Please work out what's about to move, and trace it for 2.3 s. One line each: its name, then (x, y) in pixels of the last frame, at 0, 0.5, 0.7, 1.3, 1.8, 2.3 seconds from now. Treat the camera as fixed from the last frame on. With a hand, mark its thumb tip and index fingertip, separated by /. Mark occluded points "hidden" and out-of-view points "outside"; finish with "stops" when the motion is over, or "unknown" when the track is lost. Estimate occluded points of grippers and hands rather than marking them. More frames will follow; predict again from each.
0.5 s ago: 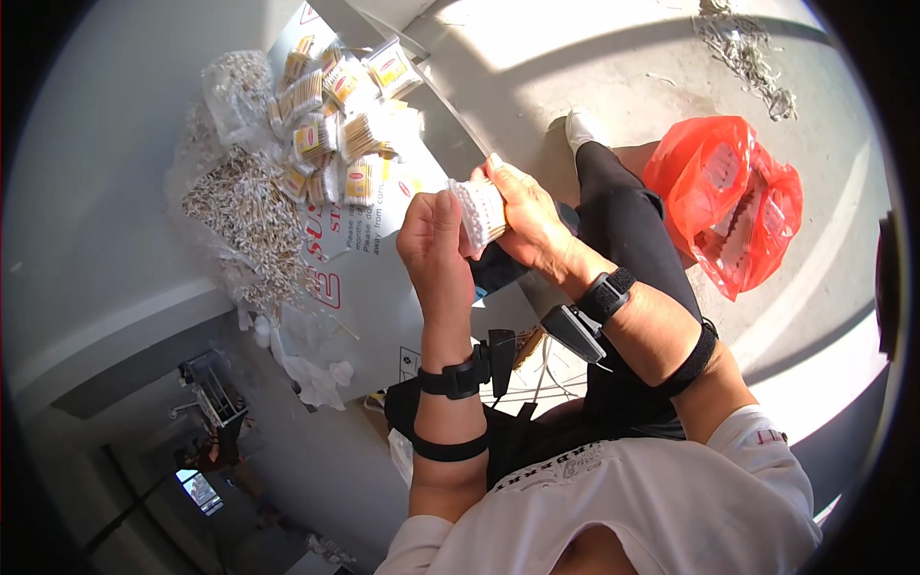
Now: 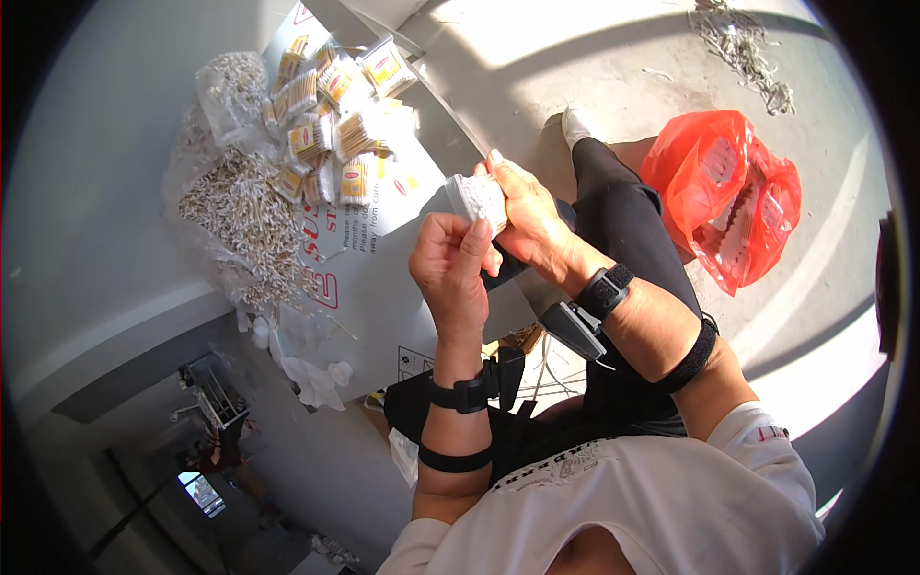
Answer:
clear pack of cotton swabs with yellow label: (477, 203) (472, 208) (457, 197) (421, 209) (412, 217) (426, 228)
left hand: (479, 219)/(473, 237) (445, 198)/(447, 209) (403, 204)/(412, 215) (394, 206)/(405, 214) (386, 215)/(382, 220) (421, 228)/(416, 225)
right hand: (494, 152)/(478, 172) (491, 152)/(470, 173) (500, 141)/(459, 167) (436, 252)/(425, 202) (470, 187)/(461, 162) (426, 216)/(426, 207)

